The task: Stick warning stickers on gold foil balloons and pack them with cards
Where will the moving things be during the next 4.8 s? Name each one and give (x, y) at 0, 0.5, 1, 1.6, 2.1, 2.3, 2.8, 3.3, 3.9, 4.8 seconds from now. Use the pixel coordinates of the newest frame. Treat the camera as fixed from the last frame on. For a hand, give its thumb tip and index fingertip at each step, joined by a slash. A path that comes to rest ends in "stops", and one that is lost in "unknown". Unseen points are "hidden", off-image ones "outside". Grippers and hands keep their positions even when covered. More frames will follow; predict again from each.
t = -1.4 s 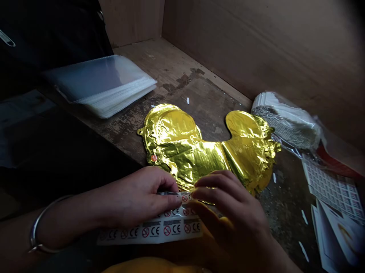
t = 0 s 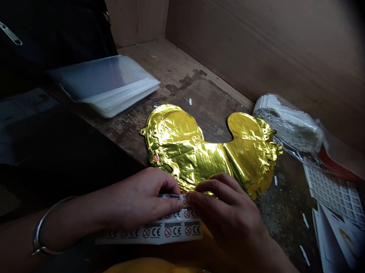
sheet of CE warning stickers: (157, 225) (156, 226) (156, 226) (156, 226) (157, 225) (156, 226) (157, 225) (156, 226) (157, 227) (93, 177)
small clear CE warning sticker: (189, 201) (189, 202) (189, 202) (189, 201) (189, 202) (189, 203) (189, 202) (189, 201) (188, 202) (178, 157)
left hand: (185, 204)/(181, 210) (184, 206)/(180, 212) (184, 205)/(180, 212) (186, 206)/(178, 211) (185, 205)/(180, 210) (186, 207)/(179, 213) (185, 207)/(179, 213) (185, 206)/(179, 212) (185, 207)/(180, 213) (148, 188)/(149, 197)
right hand: (196, 203)/(188, 202) (194, 205)/(187, 203) (196, 199)/(189, 199) (200, 199)/(195, 201) (197, 198)/(191, 199) (194, 200)/(187, 190) (197, 198)/(196, 206) (201, 202)/(200, 211) (196, 201)/(189, 204) (182, 155)/(185, 161)

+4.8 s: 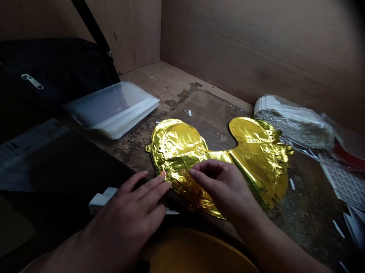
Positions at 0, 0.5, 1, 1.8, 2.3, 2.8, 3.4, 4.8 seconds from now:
sheet of CE warning stickers: (106, 201) (113, 191) (113, 190) (112, 190) (150, 201) (151, 199) (165, 205) (177, 232)
gold foil balloon: (222, 159) (222, 159) (222, 159) (222, 159) (222, 159) (220, 167) (227, 163) (262, 159)
small clear CE warning sticker: (185, 171) (174, 165) (171, 165) (173, 166) hidden hidden hidden hidden
left hand: (158, 206)/(161, 216) (158, 197)/(159, 206) (162, 196)/(160, 204) (162, 196)/(162, 202) (145, 199)/(144, 206) (145, 197)/(145, 204) (161, 200)/(158, 206) unknown
right hand: (188, 169)/(192, 175) (175, 161)/(179, 169) (171, 162)/(176, 170) (188, 162)/(187, 159) (171, 179)/(170, 171) (173, 173)/(172, 178) (176, 149)/(188, 163) (201, 230)/(199, 200)

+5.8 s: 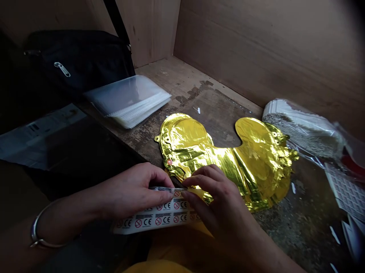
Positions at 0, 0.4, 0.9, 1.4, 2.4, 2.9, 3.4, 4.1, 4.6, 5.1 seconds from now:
sheet of CE warning stickers: (157, 215) (154, 214) (155, 205) (170, 188) (170, 187) (171, 186) (169, 186) (171, 187) (174, 190) (175, 189)
gold foil balloon: (224, 162) (224, 162) (224, 162) (224, 162) (224, 162) (224, 162) (224, 162) (223, 161) (224, 156) (214, 154)
small clear CE warning sticker: (181, 194) (179, 191) (186, 184) (179, 156) (176, 153) (175, 155) (176, 155) hidden hidden hidden
left hand: (175, 197)/(175, 200) (177, 195)/(173, 197) (169, 191)/(170, 194) (163, 181)/(164, 187) (165, 177)/(165, 184) (165, 177)/(166, 183) (162, 180)/(162, 185) (159, 179)/(162, 185) (166, 184)/(169, 186) (169, 183)/(170, 186)
right hand: (187, 190)/(182, 188) (189, 191)/(183, 195) (194, 180)/(192, 184) (181, 153)/(184, 162) (177, 153)/(181, 161) (178, 157)/(182, 160) (179, 171)/(178, 158) (184, 152)/(192, 165) (199, 140)/(202, 155) (207, 161)/(202, 160)

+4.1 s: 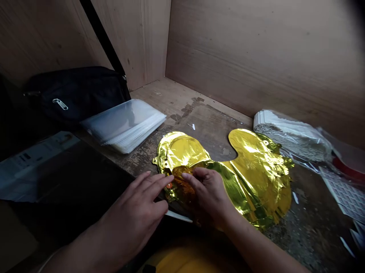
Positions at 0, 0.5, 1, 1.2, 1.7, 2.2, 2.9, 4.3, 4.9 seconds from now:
sheet of CE warning stickers: (174, 215) (177, 217) (178, 215) (178, 214) (193, 217) (173, 232) (162, 244) (159, 240) (159, 241)
gold foil balloon: (224, 178) (224, 173) (214, 171) (245, 161) (262, 170) stops
left hand: (161, 208)/(164, 214) (169, 211)/(172, 213) (172, 209)/(173, 212) (172, 206)/(171, 211) (176, 210)/(179, 221) (176, 221)/(174, 222) (179, 223)/(175, 223) (178, 217)/(175, 219) (179, 217)/(174, 218)
right hand: (184, 174)/(193, 187) (198, 161)/(202, 175) (208, 181)/(203, 181) (255, 159)/(255, 165) (243, 194)/(238, 178) (194, 221)/(196, 229) (188, 220)/(183, 218) (190, 220)/(179, 210) (185, 213)/(180, 204)

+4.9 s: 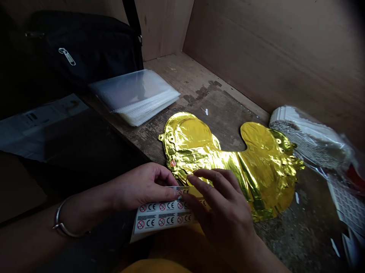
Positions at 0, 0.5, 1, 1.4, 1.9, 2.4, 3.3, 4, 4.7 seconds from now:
sheet of CE warning stickers: (164, 212) (163, 212) (161, 211) (163, 212) (180, 203) (176, 193) stops
small clear CE warning sticker: (183, 192) (182, 194) (182, 195) (182, 193) (204, 155) (181, 157) stops
left hand: (185, 194)/(178, 194) (185, 196)/(179, 197) (178, 200)/(177, 195) (178, 201)/(176, 197) (167, 191)/(171, 197) (168, 184)/(167, 189) (167, 182)/(167, 189) stops
right hand: (191, 191)/(188, 182) (195, 199)/(185, 197) (195, 207)/(184, 201) (193, 200)/(183, 200) (209, 158)/(210, 166) (185, 155)/(187, 163) (184, 156)/(186, 162) (183, 156)/(185, 162) (183, 158)/(184, 166)

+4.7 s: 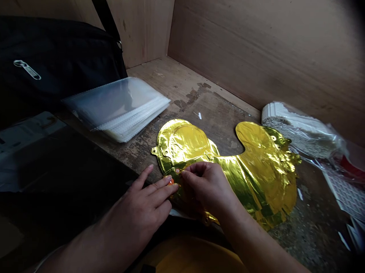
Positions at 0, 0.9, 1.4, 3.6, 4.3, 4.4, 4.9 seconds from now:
sheet of CE warning stickers: (176, 214) (171, 216) (168, 216) (205, 224) (190, 234) stops
gold foil balloon: (229, 171) (229, 171) (233, 177) (309, 168) stops
left hand: (167, 202)/(168, 211) (153, 209)/(156, 214) (148, 212)/(158, 219) (180, 217)/(179, 220) (192, 213)/(185, 216) (194, 213)/(185, 219) (194, 213)/(189, 221)
right hand: (182, 172)/(184, 181) (182, 189)/(182, 174) (168, 191)/(171, 183) (277, 202)/(266, 175) (205, 214)/(203, 209) (203, 210)/(201, 212) (201, 208)/(198, 216)

